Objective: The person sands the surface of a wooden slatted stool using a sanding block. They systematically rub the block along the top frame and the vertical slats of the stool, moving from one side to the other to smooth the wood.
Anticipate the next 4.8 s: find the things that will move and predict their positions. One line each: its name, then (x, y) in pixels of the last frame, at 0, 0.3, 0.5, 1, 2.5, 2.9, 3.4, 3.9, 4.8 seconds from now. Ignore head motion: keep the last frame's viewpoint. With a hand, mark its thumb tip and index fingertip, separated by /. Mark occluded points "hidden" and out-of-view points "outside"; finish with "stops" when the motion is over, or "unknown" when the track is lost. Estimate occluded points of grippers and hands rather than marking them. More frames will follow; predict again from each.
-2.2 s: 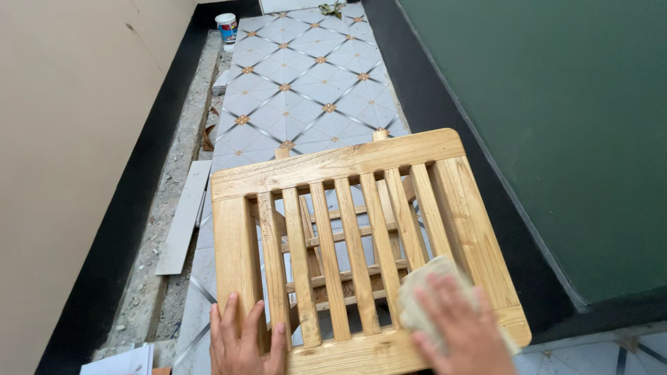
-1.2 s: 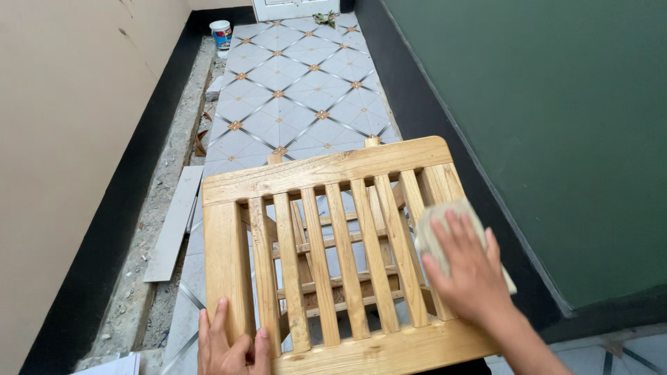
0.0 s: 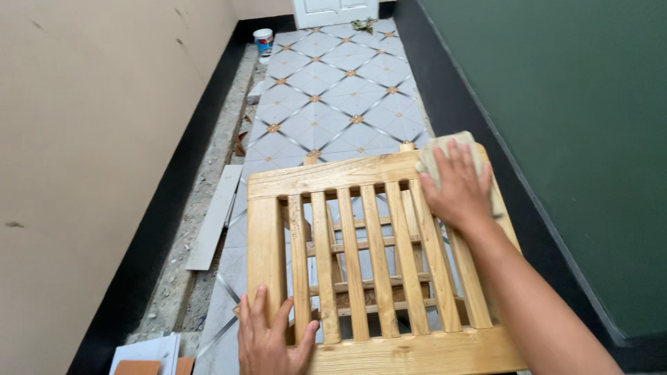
folded beige sanding cloth: (454, 169) (356, 189) (339, 276) (496, 275) (474, 318) (457, 333) (488, 295) (513, 286) (514, 282)
left hand: (311, 326)/(288, 298) (305, 323)/(287, 300) (290, 320)/(282, 303) stops
right hand: (421, 177)/(435, 147) (328, 207)/(331, 172) (320, 310)/(315, 268) (461, 291)/(473, 249) (461, 343)/(466, 298) (456, 352)/(451, 319) (483, 314)/(481, 286) (486, 299)/(492, 270) (469, 295)/(481, 267)

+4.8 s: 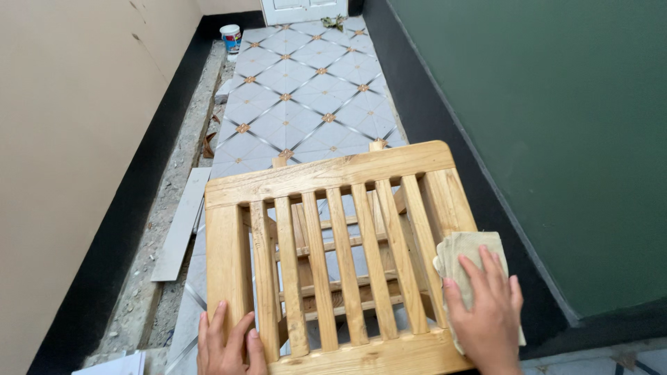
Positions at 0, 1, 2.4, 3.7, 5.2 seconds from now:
folded beige sanding cloth: (474, 279) (395, 313) (439, 273) (463, 249) (379, 222)
right hand: (433, 295)/(444, 266) (385, 352)/(386, 317) (425, 304)/(430, 278) (448, 258)/(450, 240) (369, 247)/(365, 212)

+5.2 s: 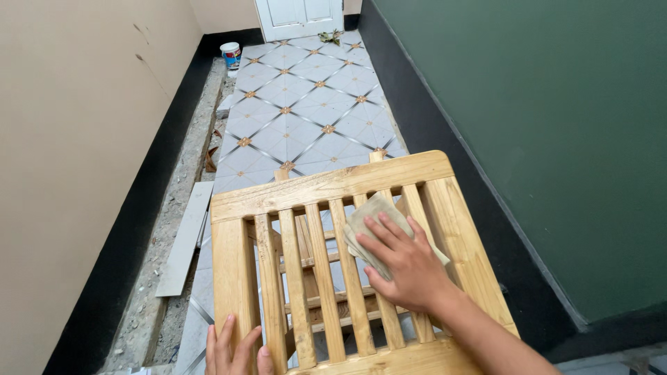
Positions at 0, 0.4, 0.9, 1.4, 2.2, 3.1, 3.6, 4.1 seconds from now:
folded beige sanding cloth: (384, 231) (374, 219) (360, 203) (390, 192) (388, 191) (408, 266) (406, 325) (435, 316)
right hand: (374, 257)/(369, 222) (366, 247)/(360, 213) (357, 221)/(352, 195) (374, 212)/(371, 188) (366, 216)/(367, 193) (396, 303)/(389, 271) (402, 352)/(397, 316) (425, 351)/(421, 316)

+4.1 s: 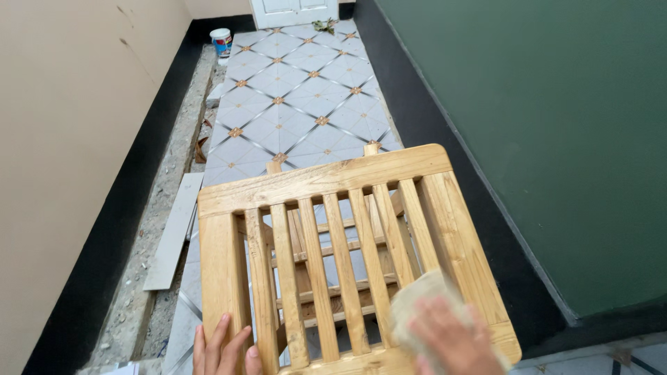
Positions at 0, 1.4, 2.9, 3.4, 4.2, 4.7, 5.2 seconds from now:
folded beige sanding cloth: (432, 315) (393, 312) (289, 312) (271, 314) (361, 342) (351, 335) (347, 343)
left hand: (250, 347)/(243, 332) (251, 349)/(243, 332) (325, 337)/(331, 302) (313, 324)/(297, 291) (379, 355)/(371, 324) (360, 352)/(349, 316) (370, 368)/(356, 327)
right hand: (422, 350)/(418, 315) (379, 352)/(380, 315) (451, 298)/(449, 282) stops

